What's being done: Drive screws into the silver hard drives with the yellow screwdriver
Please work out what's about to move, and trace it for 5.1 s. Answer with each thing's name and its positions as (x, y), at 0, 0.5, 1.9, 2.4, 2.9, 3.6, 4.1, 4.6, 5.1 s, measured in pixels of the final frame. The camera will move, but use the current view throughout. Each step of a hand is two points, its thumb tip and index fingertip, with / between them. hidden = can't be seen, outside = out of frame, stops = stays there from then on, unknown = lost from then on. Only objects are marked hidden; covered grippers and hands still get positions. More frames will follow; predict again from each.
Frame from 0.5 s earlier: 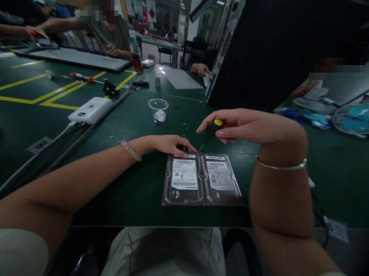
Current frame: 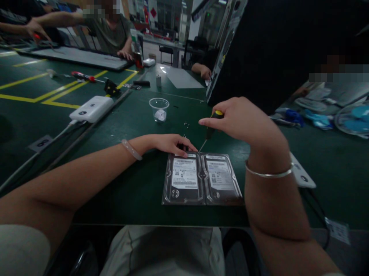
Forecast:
right hand: (199, 121)/(214, 126) (194, 122)/(190, 122) (204, 107)/(199, 111) (205, 121)/(205, 122) (200, 114)/(198, 116) (207, 125)/(220, 128) (200, 113)/(199, 120) (208, 121)/(206, 121) (194, 113)/(209, 124)

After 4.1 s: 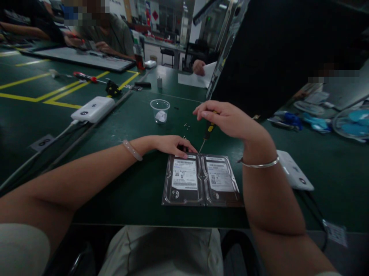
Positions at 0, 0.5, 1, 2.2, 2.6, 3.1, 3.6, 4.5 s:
yellow and black screwdriver: (207, 133) (206, 132) (207, 132) (209, 133) (208, 134) (209, 134) (209, 132) (215, 234)
left hand: (188, 160)/(197, 154) (188, 160)/(197, 154) (188, 160)/(197, 154) (187, 160)/(197, 154) (187, 159)/(197, 155) (187, 159)/(197, 154) (187, 159)/(197, 155) (212, 228)/(237, 226)
right hand: (201, 115)/(199, 122) (208, 123)/(207, 123) (195, 115)/(209, 126) (197, 115)/(213, 127) (210, 127)/(198, 123) (199, 121)/(217, 130) (213, 126)/(206, 113) (226, 138)/(216, 129)

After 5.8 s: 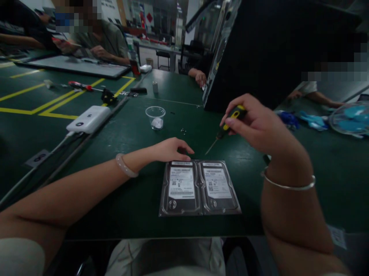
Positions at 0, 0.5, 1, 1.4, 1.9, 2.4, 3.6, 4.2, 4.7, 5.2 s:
yellow and black screwdriver: (223, 130) (212, 141) (211, 141) (212, 141) (212, 141) (211, 141) (205, 140) (204, 139) (206, 141) (203, 140)
left hand: (190, 160)/(193, 155) (190, 164)/(196, 161) stops
right hand: (224, 121)/(224, 115) (213, 138)/(209, 134) (212, 139)/(208, 135) (213, 139)/(209, 134) (213, 137)/(210, 134) (213, 139)/(209, 134) (205, 129)/(193, 119) (199, 120)/(209, 121) (213, 139)/(205, 141) (201, 128)/(201, 124)

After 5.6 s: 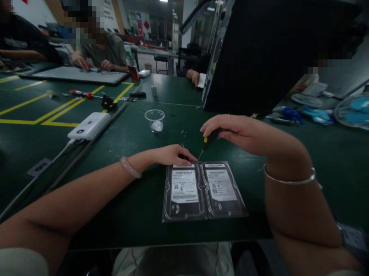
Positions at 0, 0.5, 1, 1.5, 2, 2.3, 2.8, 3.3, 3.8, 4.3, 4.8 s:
right hand: (220, 135)/(204, 136) (208, 130)/(204, 123) (201, 122)/(206, 122) (201, 146)/(204, 141) (199, 130)/(197, 124) (200, 127)/(203, 115) (201, 142)/(199, 125) (216, 136)/(223, 123) (219, 136)/(227, 128) (218, 138)/(220, 123) (216, 139)/(219, 122)

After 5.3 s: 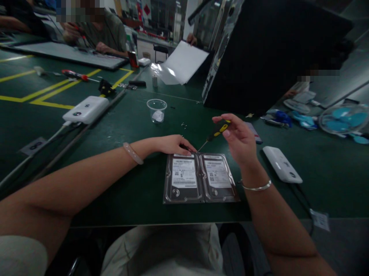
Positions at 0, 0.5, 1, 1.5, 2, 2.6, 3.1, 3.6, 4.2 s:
yellow and black screwdriver: (213, 136) (208, 133) (210, 134) (206, 132) (208, 135) (206, 133) (203, 133) (208, 133) (207, 135)
right hand: (221, 133)/(222, 117) (217, 126)/(205, 120) (212, 125)/(216, 122) (216, 122)/(203, 115) (201, 120)/(208, 128) (210, 127)/(200, 120) (195, 116)/(196, 121) (204, 117)/(208, 123) (200, 136)/(200, 132)

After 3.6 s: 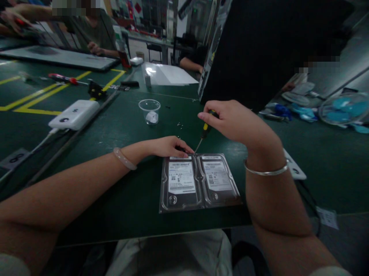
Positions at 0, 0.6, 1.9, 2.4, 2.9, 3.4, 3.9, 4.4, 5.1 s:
yellow and black screwdriver: (204, 133) (203, 135) (204, 132) (202, 133) (199, 137) (198, 136) (198, 134) (197, 138) (200, 132)
right hand: (199, 116)/(204, 122) (195, 137)/(195, 132) (210, 125)/(200, 117) (196, 121)/(201, 126) (197, 130)/(190, 134) (193, 120)/(189, 124) (192, 125)/(188, 116) (191, 136)/(184, 131) (188, 117)/(204, 122)

